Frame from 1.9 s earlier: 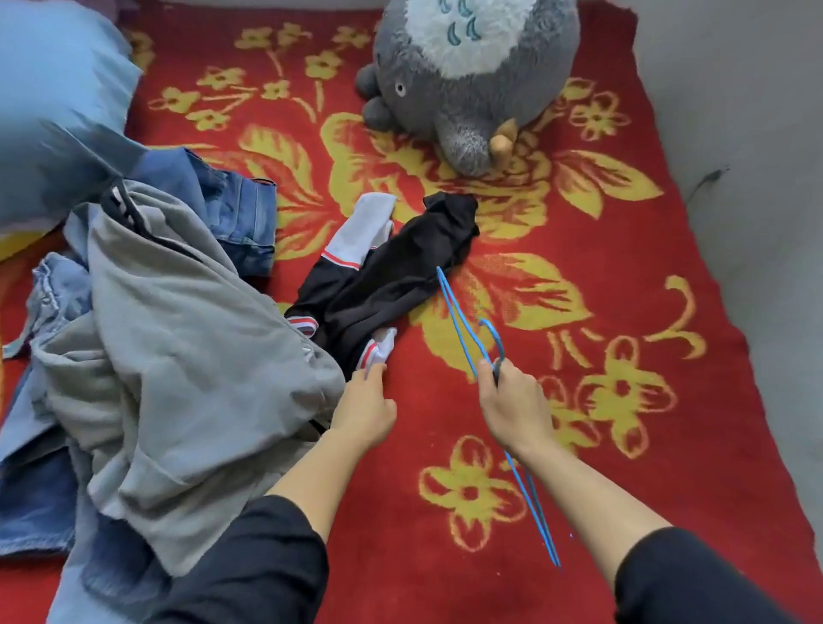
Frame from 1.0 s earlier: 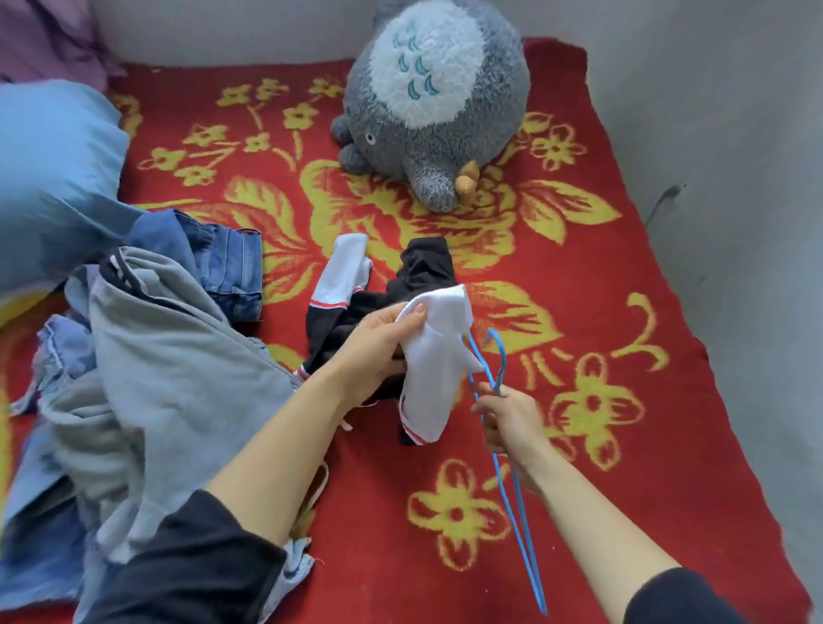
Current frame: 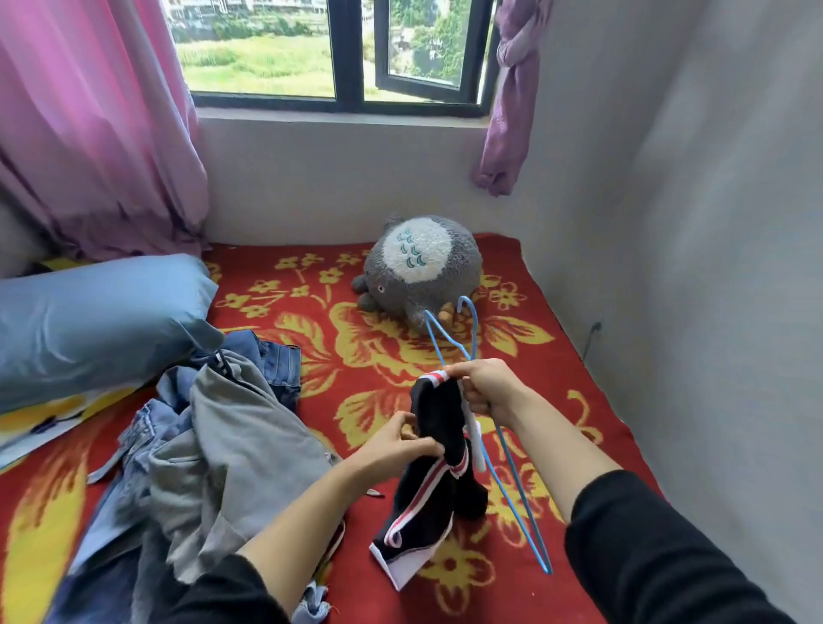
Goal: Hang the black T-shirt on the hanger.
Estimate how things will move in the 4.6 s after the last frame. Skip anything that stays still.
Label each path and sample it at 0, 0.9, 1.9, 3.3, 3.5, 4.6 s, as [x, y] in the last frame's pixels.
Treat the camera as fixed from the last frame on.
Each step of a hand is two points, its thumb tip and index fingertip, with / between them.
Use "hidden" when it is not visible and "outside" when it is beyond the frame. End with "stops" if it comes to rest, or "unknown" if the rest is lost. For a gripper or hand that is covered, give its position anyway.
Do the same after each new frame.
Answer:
black T-shirt with white sleeves and number 23: [431, 470] [411, 453] [417, 410] [390, 458] [389, 459] [389, 474]
blue hanger: [478, 399] [456, 414] [518, 391] [443, 378] [443, 381] [433, 417]
left hand: [445, 449]/[431, 428] [405, 327]/[404, 346] [327, 320]/[336, 319] [414, 361]/[419, 362] [409, 355]/[411, 354] [388, 372]/[389, 389]
right hand: [446, 375]/[450, 377] [411, 389]/[416, 393] [508, 360]/[509, 373] [452, 346]/[471, 395] [447, 355]/[467, 403] [401, 428]/[417, 423]

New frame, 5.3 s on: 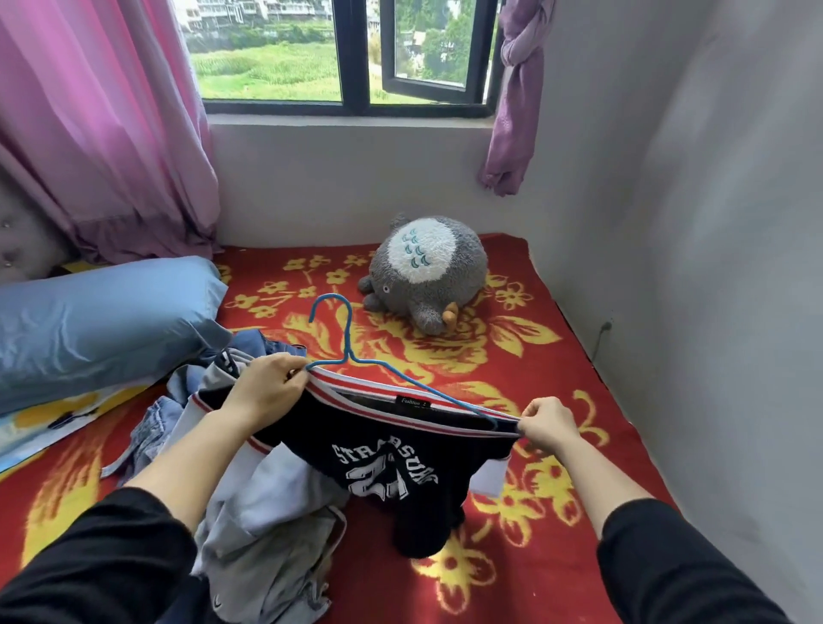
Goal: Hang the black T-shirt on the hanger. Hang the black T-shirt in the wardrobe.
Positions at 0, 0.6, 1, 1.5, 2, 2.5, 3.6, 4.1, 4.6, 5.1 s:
black T-shirt with white sleeves and number 23: [386, 463] [377, 455] [358, 402] [275, 447] outside hidden hidden hidden hidden hidden
blue hanger: [350, 363] [357, 319] [328, 206] [92, 148] hidden hidden hidden hidden hidden hidden
left hand: [301, 370]/[303, 385] [302, 341]/[313, 353] [213, 269]/[216, 268] outside unknown
right hand: [530, 431]/[521, 429] [423, 337]/[414, 332] [414, 221]/[425, 239] [256, 174]/[253, 144] unknown

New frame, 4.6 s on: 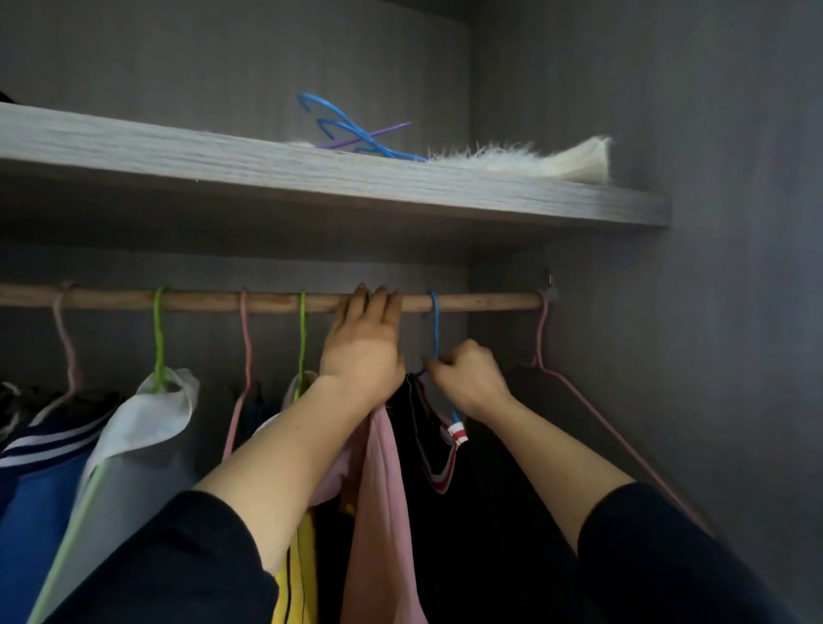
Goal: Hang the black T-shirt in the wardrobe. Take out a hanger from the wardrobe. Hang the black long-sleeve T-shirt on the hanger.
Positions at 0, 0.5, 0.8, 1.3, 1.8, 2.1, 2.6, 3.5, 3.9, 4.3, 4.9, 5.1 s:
black T-shirt with white sleeves and number 23: [463, 521] outside stops
blue hanger: [436, 356] [439, 379] stops
pink hanger: [553, 376] [539, 368] [513, 363] [512, 406] outside hidden hidden hidden hidden hidden hidden hidden
left hand: [399, 347]/[394, 282] [403, 350]/[395, 282] [406, 355]/[395, 282] [416, 358]/[398, 294] [557, 594]/[560, 514] unknown
right hand: [427, 361]/[442, 380] [544, 369]/[541, 353] [511, 352]/[517, 363] [495, 382]/[494, 409] outside unknown

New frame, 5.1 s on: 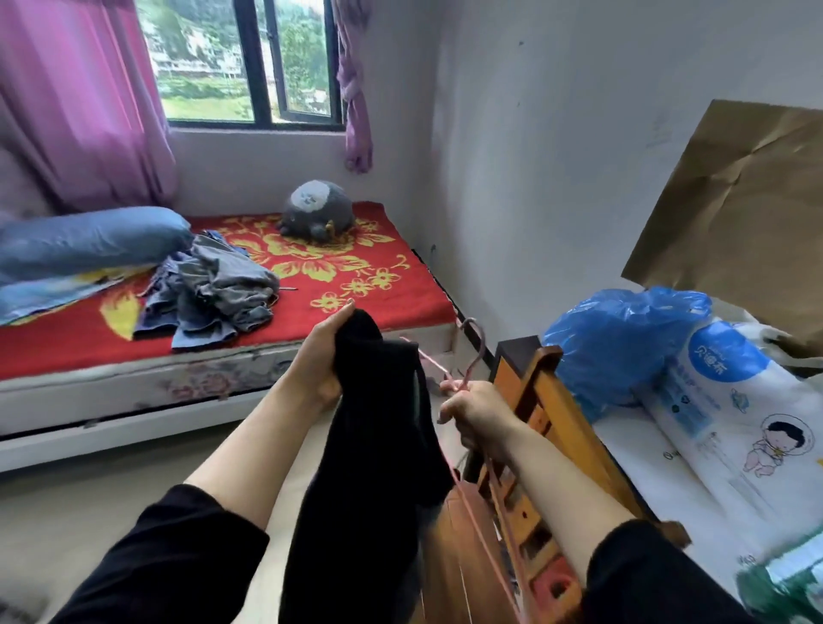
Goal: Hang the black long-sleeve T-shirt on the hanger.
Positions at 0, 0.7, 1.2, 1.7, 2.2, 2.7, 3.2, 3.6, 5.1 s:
pink hanger: [460, 405] [146, 357] [7, 306] [119, 280] [98, 225] outside outside outside outside
black and teal long-sleeve shirt: [366, 476] [120, 442] [69, 450] [129, 397] [81, 429] outside outside outside outside
left hand: [358, 301]/[376, 327] outside [38, 383]/[30, 403] [41, 320]/[33, 324] [19, 303]/[36, 320] outside outside outside outside
right hand: [446, 423]/[441, 396] [181, 346]/[185, 346] [59, 310]/[60, 305] [138, 289]/[136, 292] [143, 225]/[114, 238] [31, 286]/[17, 304] outside/[4, 319] outside outside

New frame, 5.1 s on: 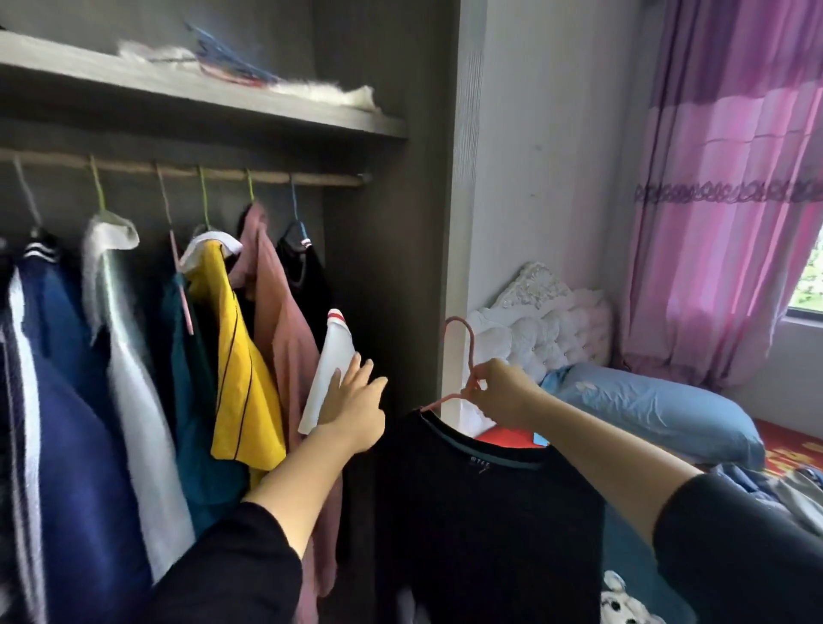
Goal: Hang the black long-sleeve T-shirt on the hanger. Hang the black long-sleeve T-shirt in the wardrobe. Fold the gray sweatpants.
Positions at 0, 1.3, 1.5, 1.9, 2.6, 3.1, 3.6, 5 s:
pink hanger: [465, 392] [336, 202] [335, 205] [329, 216] [331, 218] hidden hidden hidden
black and teal long-sleeve shirt: [495, 534] [370, 305] [363, 304] [353, 315] [374, 356] [374, 356] hidden hidden
gray sweatpants: [787, 491] [787, 491] [787, 491] [787, 491] [787, 491] [787, 491] [787, 491] outside
left hand: [373, 400]/[383, 364] [295, 206]/[292, 166] [296, 207]/[290, 165] [300, 212]/[289, 166] [347, 288]/[345, 269] [552, 473]/[556, 451] outside outside
right hand: [464, 387]/[467, 390] [335, 203]/[333, 204] [334, 209]/[334, 210] [325, 220]/[325, 225] [378, 297]/[380, 277] [615, 480]/[620, 457] outside outside

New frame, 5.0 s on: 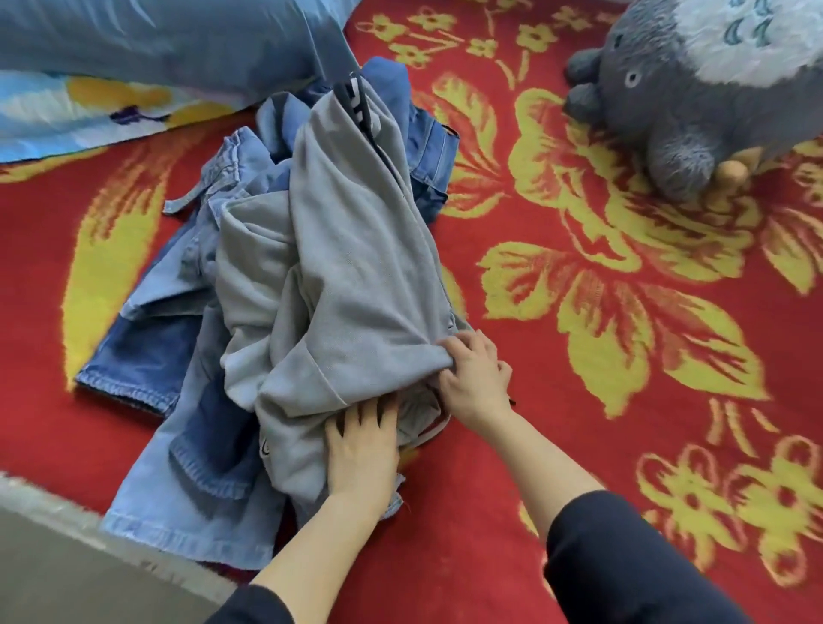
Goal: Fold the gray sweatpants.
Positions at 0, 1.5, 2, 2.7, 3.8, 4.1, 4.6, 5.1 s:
gray sweatpants: [347, 296] [639, 531] [552, 425] [653, 397] [670, 499] [684, 542] [672, 590] [646, 556]
left hand: [389, 440]/[388, 390] [524, 450]/[506, 430] [501, 337]/[497, 335] [571, 304]/[561, 303] [603, 591]/[548, 529] outside outside [536, 611]/[503, 560]
right hand: [448, 367]/[435, 356] [702, 511]/[687, 487] [585, 298]/[578, 298] [710, 228]/[695, 221] outside/[769, 591] outside outside outside

